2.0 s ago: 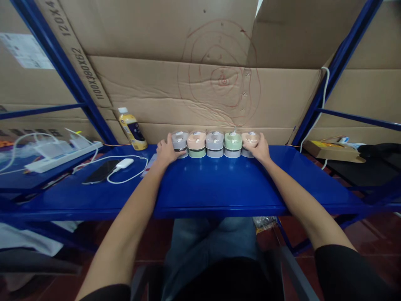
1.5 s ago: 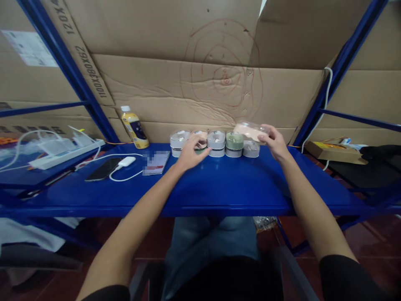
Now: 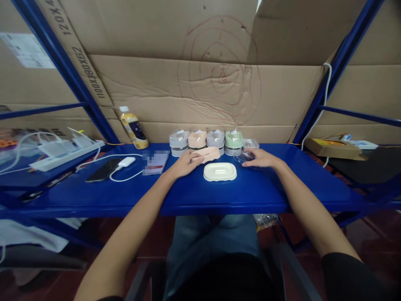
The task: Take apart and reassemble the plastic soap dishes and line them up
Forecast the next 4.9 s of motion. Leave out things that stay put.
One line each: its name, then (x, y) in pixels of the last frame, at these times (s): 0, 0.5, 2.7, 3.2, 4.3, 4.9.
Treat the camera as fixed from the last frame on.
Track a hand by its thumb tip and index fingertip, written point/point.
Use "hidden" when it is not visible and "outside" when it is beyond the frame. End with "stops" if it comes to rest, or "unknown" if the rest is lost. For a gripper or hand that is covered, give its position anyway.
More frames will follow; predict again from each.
peach soap dish: (207, 155) (221, 166) (283, 159) (264, 146) stops
gray soap dish: (251, 146) (251, 146) (251, 146) (251, 146) (226, 173) (216, 154)
clear soap dish lid: (247, 155) (246, 152) (283, 155) (264, 143) stops
clear soap dish lid: (250, 144) (250, 144) (250, 144) (250, 144) (234, 152) (242, 148)
left hand: (204, 158)/(204, 160) (215, 172)/(217, 166) (222, 183)/(221, 166) (221, 183)/(220, 168) (219, 185)/(220, 156) (210, 160)/(210, 156)
right hand: (242, 165)/(242, 154) (240, 161)/(241, 149) (276, 152)/(284, 150) (262, 141)/(269, 137) (228, 162)/(227, 147) (238, 153)/(239, 144)

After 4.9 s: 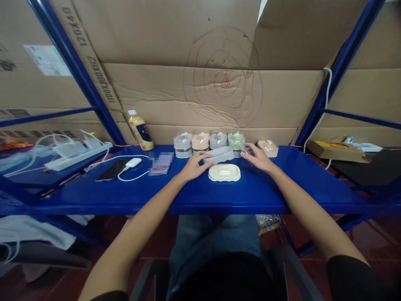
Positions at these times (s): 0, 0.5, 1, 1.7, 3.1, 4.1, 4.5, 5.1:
gray soap dish: (219, 156) (227, 170) (228, 172) (227, 173) hidden (252, 149) stops
green soap dish: (236, 140) (236, 140) (236, 140) (236, 140) (235, 140) (224, 169) (224, 171) (217, 158)
clear soap dish lid: (244, 150) (245, 147) (228, 169) (228, 169) hidden (252, 146) stops
clear soap dish lid: (236, 136) (236, 136) (236, 136) (236, 136) (234, 136) (223, 165) (242, 147) (247, 151)
left hand: (213, 161)/(213, 157) (220, 178)/(223, 169) (222, 183)/(217, 152) (220, 183)/(218, 154) (217, 173)/(216, 164) (224, 183)/(221, 158) (223, 180)/(223, 165) (215, 163)/(215, 163)
right hand: (240, 154)/(241, 146) (242, 151)/(242, 141) (228, 183)/(218, 163) (225, 182)/(219, 161) (229, 144)/(240, 135) (227, 185)/(218, 158) (239, 152)/(237, 143) (243, 145)/(239, 145)

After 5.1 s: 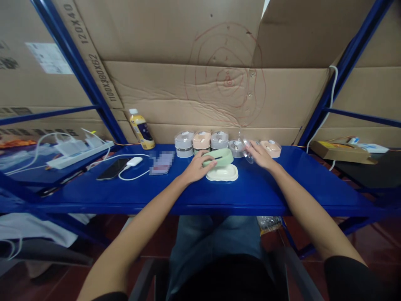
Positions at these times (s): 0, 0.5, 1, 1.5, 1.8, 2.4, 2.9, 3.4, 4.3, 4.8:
green soap dish: (219, 158) (225, 172) (223, 170) (220, 171) (221, 170) (222, 172) (256, 131) (268, 139) (271, 141) (271, 141)
gray soap dish: (237, 148) (237, 148) (237, 148) (237, 148) (237, 148) (237, 148) (237, 148) (237, 148) (241, 173) (225, 170)
clear soap dish lid: (249, 150) (230, 159) (223, 167) (222, 167) (222, 167) (223, 169) (258, 128) (268, 135) (271, 137) (271, 137)
clear soap dish lid: (237, 145) (237, 145) (237, 145) (237, 145) (237, 145) (237, 145) (237, 145) (237, 145) (240, 170) (224, 168)
left hand: (216, 163)/(216, 162) (225, 182)/(221, 157) (225, 182)/(217, 153) (223, 184)/(218, 157) (223, 186)/(219, 157) (222, 186)/(219, 157) (215, 161)/(210, 150) (217, 164)/(212, 153) (221, 175)/(216, 154) (222, 188)/(224, 155)
right hand: (245, 145)/(241, 145) (230, 169)/(227, 152) (221, 182)/(216, 161) (218, 182)/(216, 161) (218, 183)/(216, 161) (223, 188)/(216, 161) (253, 141)/(262, 126) (261, 143)/(276, 137) (223, 168)/(233, 152) (224, 184)/(217, 159)

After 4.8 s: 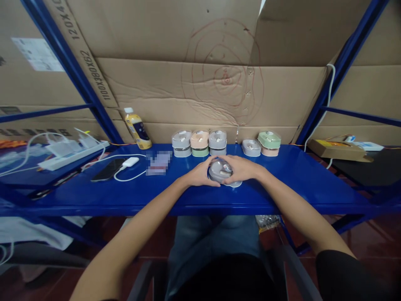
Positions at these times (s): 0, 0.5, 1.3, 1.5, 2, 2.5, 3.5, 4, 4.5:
gray soap dish: (223, 171) (223, 169) (225, 172) (225, 173) (223, 171) (229, 170) (232, 170) (236, 156) (233, 149)
clear soap dish lid: (222, 167) (241, 147) (239, 149) (225, 161) (223, 167) (229, 166) (232, 167) (237, 153) (234, 145)
left hand: (221, 187)/(222, 155) (221, 177)/(222, 170) (221, 184)/(223, 169) (223, 186)/(220, 158) (222, 185)/(220, 157) (219, 173)/(217, 160) (221, 173)/(219, 157) stops
right hand: (223, 184)/(215, 158) (236, 155)/(239, 138) (232, 160)/(233, 138) (225, 176)/(218, 152) (221, 182)/(213, 159) (223, 179)/(228, 156) (233, 179)/(226, 158) (234, 158)/(235, 151) (233, 144)/(235, 141)

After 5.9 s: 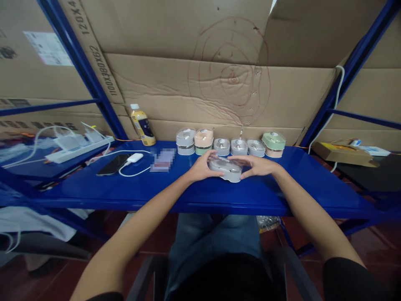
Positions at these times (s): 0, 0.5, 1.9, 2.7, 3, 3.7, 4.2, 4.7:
gray soap dish: (226, 168) (228, 173) (229, 171) (227, 169) (231, 157) (253, 139) (254, 139) (257, 139)
peach soap dish: (204, 138) (204, 138) (204, 138) (204, 138) (204, 138) (204, 138) (204, 137) (222, 151)
clear soap dish lid: (226, 164) (229, 160) (248, 146) (227, 166) (232, 154) (253, 136) (254, 136) (257, 136)
clear soap dish lid: (204, 135) (204, 135) (204, 135) (204, 135) (204, 135) (204, 135) (204, 134) (224, 147)
left hand: (223, 175)/(219, 153) (229, 182)/(221, 152) (227, 179)/(225, 163) (227, 181)/(219, 154) (223, 168)/(214, 149) (219, 163)/(214, 151) (213, 150)/(212, 135) (219, 166)/(226, 148)
right hand: (240, 179)/(226, 158) (232, 171)/(227, 152) (244, 147)/(245, 141) (229, 182)/(221, 160) (236, 168)/(232, 147) (247, 142)/(256, 135) (249, 136)/(255, 132) (235, 154)/(235, 140)

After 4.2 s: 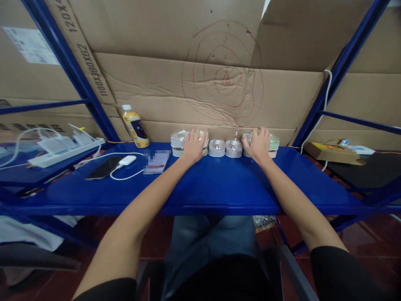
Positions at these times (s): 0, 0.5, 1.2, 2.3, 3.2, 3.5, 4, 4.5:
peach soap dish: (199, 139) (217, 152) (221, 173) (223, 174) (219, 173) (218, 173) (219, 173) (232, 139)
clear soap dish lid: (199, 135) (219, 148) (239, 151) (241, 151) (220, 170) (219, 170) (219, 168) (232, 136)
left hand: (209, 152)/(207, 137) (215, 167)/(221, 150) (217, 182)/(220, 164) (218, 179)/(219, 166) (219, 189)/(212, 154) (219, 188)/(214, 155) (216, 186)/(215, 160) (207, 165)/(204, 152)
right hand: (244, 138)/(250, 133) (230, 155)/(230, 141) (233, 159)/(231, 151) (233, 157)/(234, 149) (217, 186)/(214, 162) (215, 186)/(213, 163) (225, 188)/(214, 162) (226, 145)/(238, 136)

